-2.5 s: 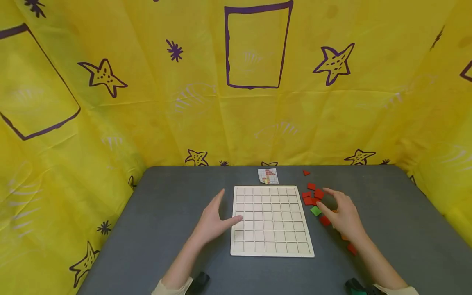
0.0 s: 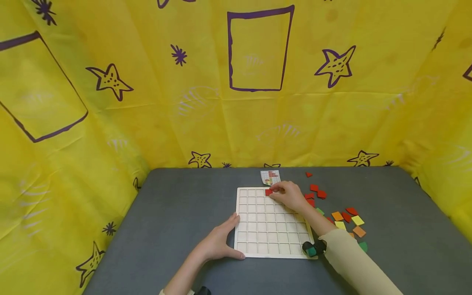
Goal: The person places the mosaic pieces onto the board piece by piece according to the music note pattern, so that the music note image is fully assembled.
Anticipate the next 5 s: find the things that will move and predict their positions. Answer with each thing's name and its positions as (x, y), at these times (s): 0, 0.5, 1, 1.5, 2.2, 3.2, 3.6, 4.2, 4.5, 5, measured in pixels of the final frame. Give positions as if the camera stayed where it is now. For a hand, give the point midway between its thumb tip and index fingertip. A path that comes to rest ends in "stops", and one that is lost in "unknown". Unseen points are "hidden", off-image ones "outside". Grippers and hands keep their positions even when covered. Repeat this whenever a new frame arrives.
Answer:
red triangle tile: hidden hidden hidden (312, 195) (314, 192) (277, 192) stops
right hand: (268, 194) (275, 187) (309, 191) (312, 198) (312, 196) (276, 196) (276, 196) (289, 189) (309, 190) (326, 198)

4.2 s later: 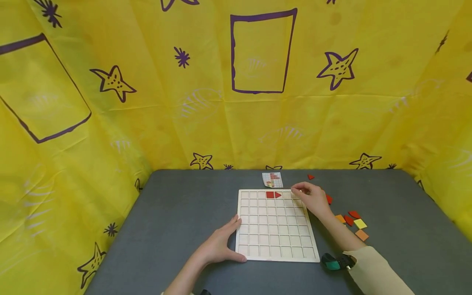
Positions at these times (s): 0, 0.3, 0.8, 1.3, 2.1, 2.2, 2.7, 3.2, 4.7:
red square tile: (330, 199) (330, 199) (330, 199) (326, 198) (307, 198) (301, 199) (277, 201) (271, 202) (271, 202)
right hand: (290, 191) (311, 192) (328, 200) (327, 201) (306, 200) (301, 201) (276, 206) (270, 206) (315, 204)

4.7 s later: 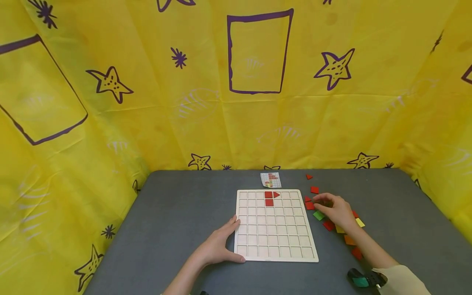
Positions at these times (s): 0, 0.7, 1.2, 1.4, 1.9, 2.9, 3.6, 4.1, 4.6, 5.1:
red square tile: (310, 206) (310, 205) (301, 202) (293, 202) (280, 202) stops
right hand: (314, 204) (310, 207) (301, 205) (293, 205) (279, 205) (276, 204) (278, 206) (298, 200) (308, 201) (306, 202)

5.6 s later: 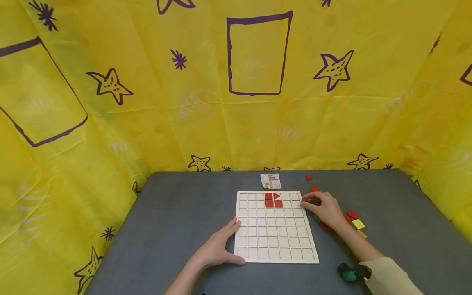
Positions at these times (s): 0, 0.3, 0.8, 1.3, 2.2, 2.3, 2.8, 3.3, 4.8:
red triangle tile: (304, 201) (293, 202) (286, 203) stops
red square tile: (324, 199) (324, 199) (324, 199) (324, 199) (323, 199) (323, 199) (311, 198) (278, 211) (270, 212)
right hand: (301, 204) (289, 206) (284, 205) (295, 200) (323, 202) (323, 202) (310, 201) (277, 215) (303, 198)

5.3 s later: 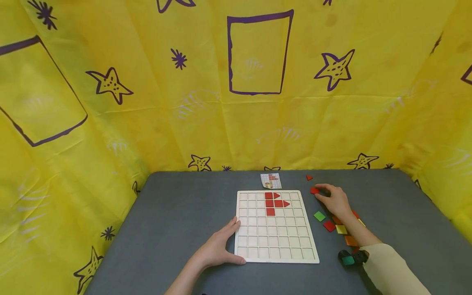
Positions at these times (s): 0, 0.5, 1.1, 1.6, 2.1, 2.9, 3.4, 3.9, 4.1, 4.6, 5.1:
red square tile: (314, 191) (311, 193) (285, 208) (279, 211) stops
red square tile: (329, 226) (329, 226) (329, 226) (329, 226) (329, 226) (329, 226) (329, 225) (324, 221) (314, 219) (290, 211) (288, 211)
right hand: (315, 191) (312, 194) (284, 210) (279, 216) (287, 204) (321, 203) (328, 228) (324, 224) (313, 221) (289, 215) (289, 211)

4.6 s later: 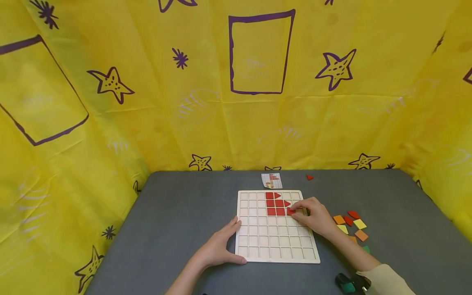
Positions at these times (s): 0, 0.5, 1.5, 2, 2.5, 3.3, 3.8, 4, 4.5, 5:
red triangle tile: (310, 177) (310, 177) (309, 177) (308, 179) (301, 203) (298, 211) stops
right hand: (290, 215) (290, 211) (310, 179) (308, 181) (299, 206) (296, 213) (312, 205) (324, 206) (337, 215) (338, 223)

